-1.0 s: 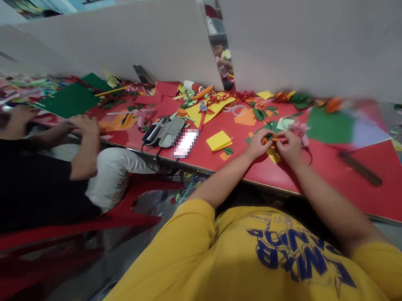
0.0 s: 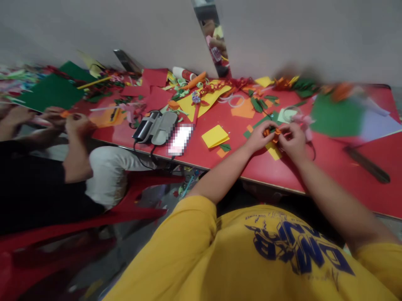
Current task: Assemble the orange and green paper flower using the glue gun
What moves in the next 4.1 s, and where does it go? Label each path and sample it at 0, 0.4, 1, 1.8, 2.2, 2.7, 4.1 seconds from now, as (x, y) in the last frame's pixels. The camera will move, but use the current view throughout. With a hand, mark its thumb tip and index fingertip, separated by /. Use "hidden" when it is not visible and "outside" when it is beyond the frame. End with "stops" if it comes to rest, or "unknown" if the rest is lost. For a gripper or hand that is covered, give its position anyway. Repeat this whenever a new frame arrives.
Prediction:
left hand: (276, 134)/(277, 130) (275, 135)/(278, 130) (275, 135)/(277, 130) (277, 128)/(276, 121) (276, 131)/(273, 125) (274, 132)/(273, 126) (274, 133)/(272, 130)
right hand: (280, 135)/(278, 133) (278, 136)/(277, 132) (278, 135)/(277, 132) (276, 133)/(286, 128) (277, 133)/(281, 129) (277, 133)/(277, 130) (276, 130)/(275, 125)

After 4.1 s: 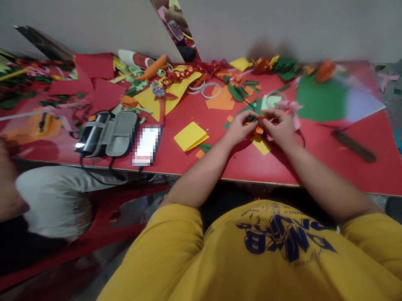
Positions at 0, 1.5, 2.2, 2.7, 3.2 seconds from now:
orange and green paper flower: (256, 124) (257, 118) (260, 117) stops
right hand: (261, 120)/(259, 114) (263, 120)/(262, 122) (258, 119)/(259, 121) (255, 117)/(257, 118) (257, 120)/(263, 121)

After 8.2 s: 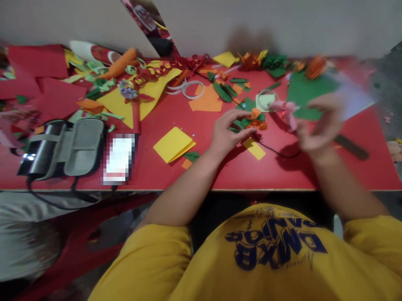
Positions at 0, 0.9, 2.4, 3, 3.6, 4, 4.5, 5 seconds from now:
orange and green paper flower: (251, 121) (260, 133) (258, 132) (285, 121) (290, 129) (280, 130) (260, 133) (259, 131)
left hand: (256, 130)/(251, 115) (263, 144)/(259, 129) (259, 140)/(254, 128) (249, 124)/(246, 119) (255, 125)/(250, 124) (255, 125)/(250, 125) (257, 132)/(252, 132) (258, 146)/(259, 119)

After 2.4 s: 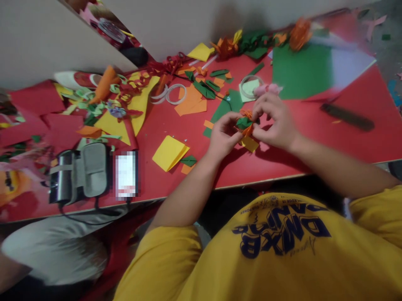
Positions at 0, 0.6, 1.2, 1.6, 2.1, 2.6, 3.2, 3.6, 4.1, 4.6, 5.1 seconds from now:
orange and green paper flower: (246, 124) (269, 107) (276, 114) (268, 117) (248, 124) (247, 123) (247, 122) (246, 119) stops
left hand: (247, 132)/(242, 120) (234, 117)/(232, 112) (241, 117)/(237, 117) (241, 117)/(238, 118) (243, 125)/(241, 125) (247, 138)/(245, 110) (245, 130)/(245, 114) (244, 128)/(243, 113) (242, 127)/(242, 113) (239, 128)/(239, 110) (239, 129)/(240, 111)
right hand: (250, 126)/(251, 123) (271, 107)/(258, 104) (273, 95)/(260, 108) (264, 105)/(256, 114) (248, 124)/(254, 122) (255, 129)/(253, 127) (252, 132)/(250, 120) (256, 111)/(255, 114) (253, 110)/(256, 114) (254, 134)/(263, 132) (258, 121)/(257, 115)

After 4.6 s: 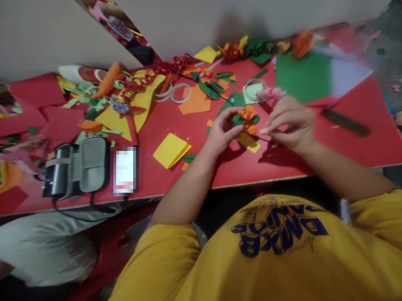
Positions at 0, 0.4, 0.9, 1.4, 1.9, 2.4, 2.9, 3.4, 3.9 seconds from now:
orange and green paper flower: (247, 120) (247, 121) (249, 126) (248, 119) (249, 118) (249, 123) (244, 127) stops
left hand: (242, 129)/(243, 111) (242, 129)/(244, 112) (243, 131)/(245, 117) (241, 126)/(242, 115) (245, 133)/(244, 112) (240, 132)/(244, 111) (236, 118)/(243, 108) (241, 121)/(248, 116) (241, 123)/(246, 113)
right hand: (258, 134)/(265, 132) (261, 122)/(260, 116) (256, 122)/(262, 124) (277, 110)/(271, 115) (259, 124)/(263, 123) (252, 135)/(249, 114) (251, 133)/(250, 127) (251, 132)/(254, 130) (254, 131)/(255, 128)

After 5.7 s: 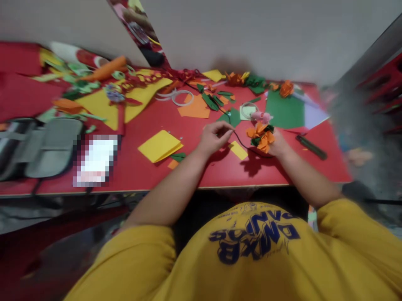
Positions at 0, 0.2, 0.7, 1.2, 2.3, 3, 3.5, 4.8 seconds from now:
orange and green paper flower: (261, 136) (256, 136) (249, 146) (249, 142) stops
left hand: (235, 131)/(232, 131) (240, 134)/(236, 134) (239, 146)/(237, 139) (233, 153)/(231, 150) (232, 152)/(234, 149) (200, 143)/(203, 143) (215, 160)/(215, 160) (220, 155)/(214, 150)
right hand: (258, 130)/(253, 131) (252, 137)/(250, 131) (247, 149)/(243, 140) (249, 146)/(246, 139) (245, 148)/(244, 139) (246, 147)/(246, 136) stops

